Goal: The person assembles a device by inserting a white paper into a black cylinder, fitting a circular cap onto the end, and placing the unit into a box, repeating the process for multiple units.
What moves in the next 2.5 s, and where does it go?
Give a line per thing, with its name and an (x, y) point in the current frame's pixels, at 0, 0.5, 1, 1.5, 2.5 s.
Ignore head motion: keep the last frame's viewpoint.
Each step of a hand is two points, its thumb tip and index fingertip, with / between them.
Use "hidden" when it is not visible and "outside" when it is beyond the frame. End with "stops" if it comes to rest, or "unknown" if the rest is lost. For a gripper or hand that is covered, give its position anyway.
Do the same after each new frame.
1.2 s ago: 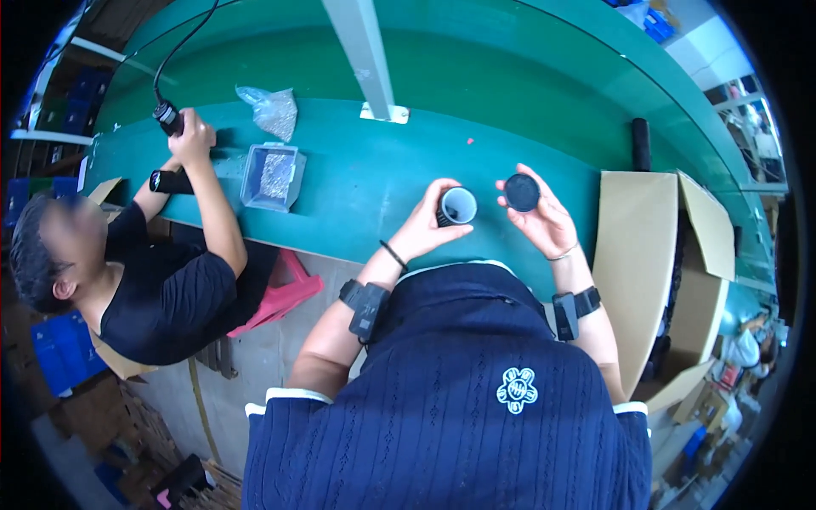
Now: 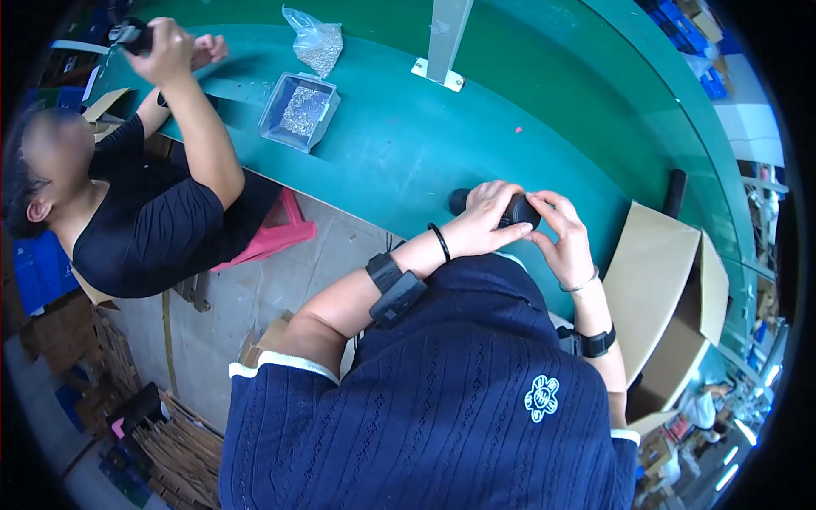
black cylinder: (487, 207) (485, 201) (485, 204) (489, 208) (514, 212)
black circular cap: (527, 213) (526, 207) (522, 209) (522, 216) (530, 241)
left hand: (527, 230)/(521, 189) (527, 226)/(520, 188) (520, 225)/(520, 181) (524, 235)/(522, 173) (488, 170)/(508, 170)
right hand: (530, 237)/(531, 197) (530, 234)/(528, 195) (525, 224)/(528, 193) (523, 214)/(513, 195) (514, 257)/(529, 204)

